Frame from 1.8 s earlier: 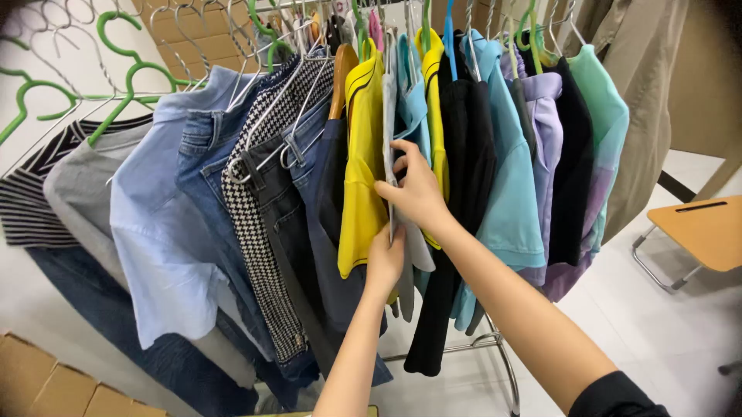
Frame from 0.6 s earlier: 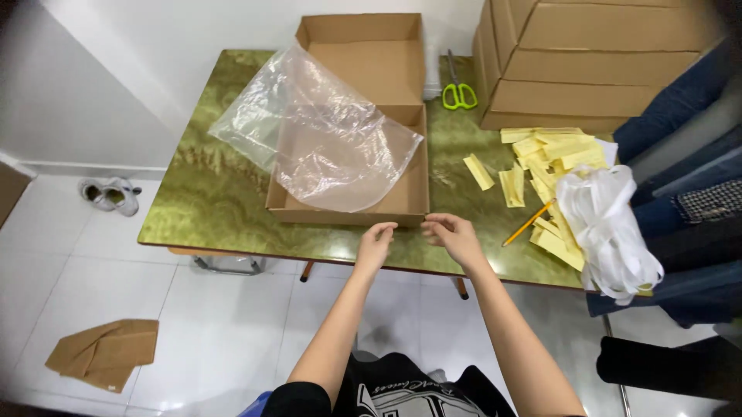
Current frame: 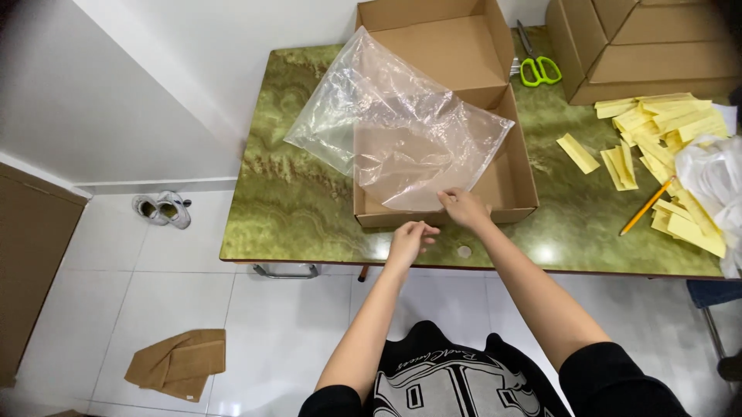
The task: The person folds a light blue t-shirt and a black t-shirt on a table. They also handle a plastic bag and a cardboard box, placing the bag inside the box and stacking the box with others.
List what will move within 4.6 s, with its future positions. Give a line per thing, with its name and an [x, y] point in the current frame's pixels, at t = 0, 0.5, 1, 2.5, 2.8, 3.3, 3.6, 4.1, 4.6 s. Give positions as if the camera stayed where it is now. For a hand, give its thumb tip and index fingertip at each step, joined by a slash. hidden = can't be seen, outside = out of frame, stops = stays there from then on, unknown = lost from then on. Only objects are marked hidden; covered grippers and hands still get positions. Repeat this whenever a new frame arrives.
clear plastic zip bag: [397, 125] [404, 148] [431, 168] [440, 207] [423, 208] [423, 226] [432, 226] [426, 227] [437, 229]
left hand: [424, 223]/[433, 230] [372, 179]/[376, 182] [330, 168]/[346, 165] [327, 173]/[324, 175] [321, 172]/[298, 158] [446, 167]/[445, 164] [449, 169]/[450, 164] [443, 159]/[443, 163] [455, 157]/[456, 166]
right hand: [436, 192]/[441, 194] [489, 210]/[510, 191] [530, 238]/[537, 230] [543, 160]/[543, 158] [513, 164]/[511, 161] [469, 177]/[464, 172] [450, 158]/[445, 160] [451, 155]/[444, 165] [465, 159]/[459, 169]

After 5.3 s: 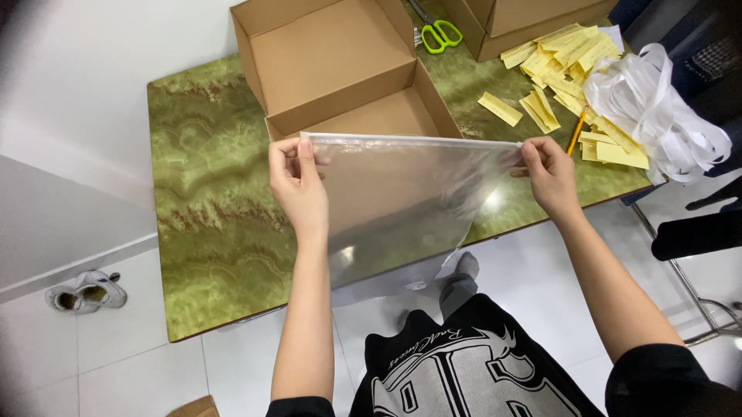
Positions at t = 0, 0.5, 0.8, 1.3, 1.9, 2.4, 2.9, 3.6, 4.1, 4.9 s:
clear plastic zip bag: [406, 203] [342, 202] [358, 236] [374, 226] [416, 210] [450, 159] [442, 183] [397, 194] [329, 215] [473, 167]
brown cardboard box with hinged lid: [348, 110] [348, 110] [348, 110] [348, 110] [348, 110] [348, 110] [348, 110] [345, 121] [267, 154] [253, 156]
left hand: [302, 141]/[308, 147] [231, 141]/[234, 146] [257, 209]/[232, 203] [302, 257]/[304, 254] [316, 199]/[316, 193] [327, 176]/[306, 130] [369, 209]/[372, 203] [334, 224]/[334, 225] [260, 254]/[265, 251] [413, 174]/[397, 141]
right hand: [526, 145]/[519, 144] [429, 242]/[431, 227] [436, 205]/[435, 203] [462, 170]/[453, 178] [522, 146]/[518, 150] [565, 129]/[575, 77] [517, 140]/[536, 107] [467, 177]/[467, 164] [393, 188]/[394, 179] [537, 177]/[553, 154]

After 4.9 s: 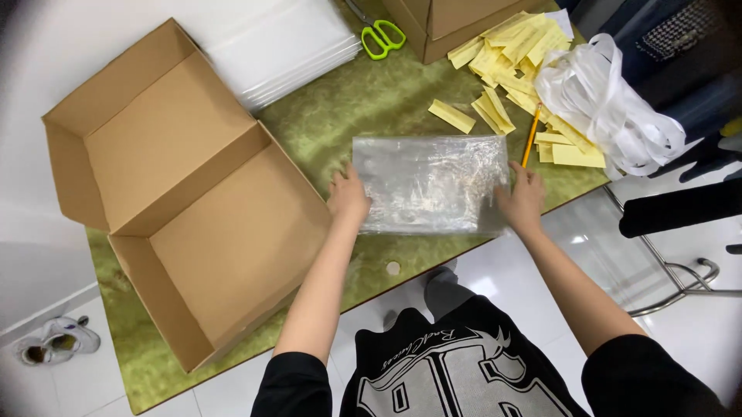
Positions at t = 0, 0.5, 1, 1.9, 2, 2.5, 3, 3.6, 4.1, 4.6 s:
left hand: [371, 200]/[350, 166] [395, 167]/[388, 142] [390, 168]/[387, 141] [399, 163]/[392, 139] unknown
right hand: [497, 188]/[511, 162] [393, 168]/[390, 144] [380, 166]/[378, 148] [421, 166]/[420, 143] [424, 165]/[424, 143] [426, 165]/[428, 141] [433, 164]/[438, 140] [454, 163]/[461, 138] [438, 170]/[445, 145] [444, 196]/[444, 172]

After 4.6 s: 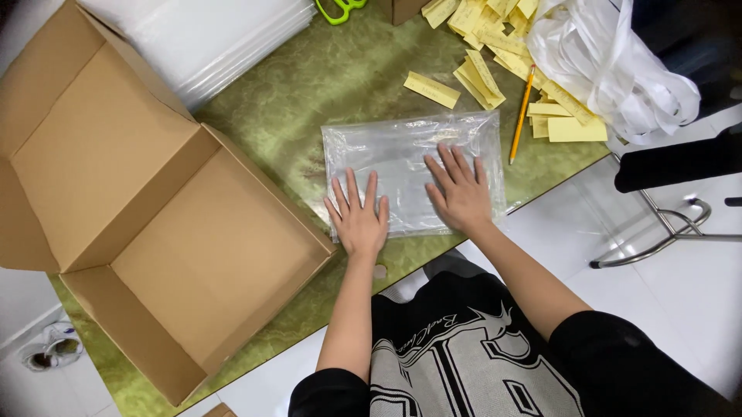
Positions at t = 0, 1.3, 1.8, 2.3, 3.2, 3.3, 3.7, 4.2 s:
clear plastic zip bag: [414, 176] [341, 92] outside [198, 13] [208, 29] stops
brown cardboard box with hinged lid: [151, 208] [151, 208] [154, 223] [140, 235] [143, 240] [143, 240] [156, 228] [169, 223]
left hand: [386, 199]/[375, 173] [300, 28]/[301, 17] [254, 181]/[231, 155] [240, 188]/[210, 160] [241, 192]/[220, 168] [240, 197]/[221, 168] [30, 254]/[19, 243] outside/[14, 270]
right hand: [425, 186]/[423, 157] [371, 60]/[363, 55] outside [213, 38]/[223, 46] [267, 80]/[274, 75] [248, 94]/[254, 91] [204, 211]/[220, 174] [220, 208]/[226, 191]

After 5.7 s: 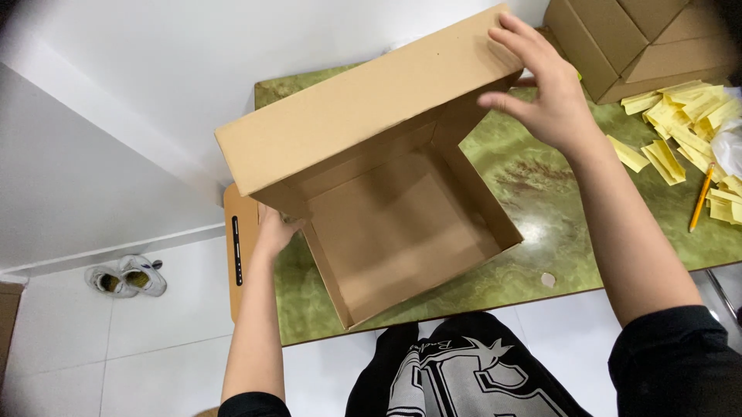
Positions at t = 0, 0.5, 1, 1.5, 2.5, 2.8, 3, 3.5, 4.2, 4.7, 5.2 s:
brown cardboard box with hinged lid: [388, 185] [403, 211] [380, 195] [390, 180] [408, 157] [409, 157] [413, 157] [419, 163] [423, 172] [484, 53] hidden
left hand: [305, 220]/[287, 188] [284, 189]/[300, 209] [308, 223]/[296, 227] [284, 216]/[286, 215] [236, 185]/[254, 161] [238, 183]/[260, 155] [240, 179]/[256, 148] [246, 171]/[254, 141] [302, 180]/[277, 152] [335, 110]/[275, 68] outside
right hand: [480, 102]/[491, 34] [532, 143]/[530, 138] [484, 226]/[485, 215] [500, 192]/[519, 131] [577, 106]/[543, 78] [579, 107]/[543, 72] [604, 96]/[573, 56] [607, 91]/[566, 68] [557, 132]/[559, 97] [673, 74]/outside unknown

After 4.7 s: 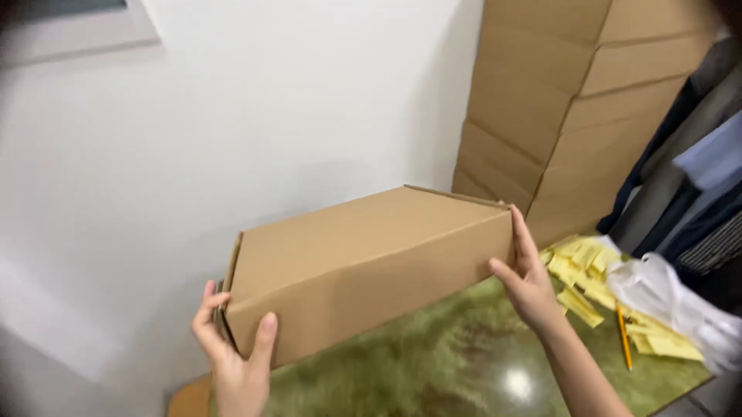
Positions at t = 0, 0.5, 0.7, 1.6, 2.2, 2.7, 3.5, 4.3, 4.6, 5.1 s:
brown cardboard box with hinged lid: [371, 266] [569, 23] outside outside outside hidden hidden hidden hidden hidden
left hand: [269, 322]/[225, 299] [477, 145]/[417, 133] [576, 34]/[525, 10] outside outside [579, 131]/[608, 95] [488, 290]/[485, 263] [433, 380]/[417, 355] [432, 384]/[417, 358] [439, 391]/[418, 359]
right hand: [493, 261]/[515, 209] [682, 98]/outside outside outside outside [583, 150]/[603, 141] [529, 247]/[525, 250] [522, 394]/[521, 370] [504, 398]/[517, 368] [497, 400]/[515, 367]

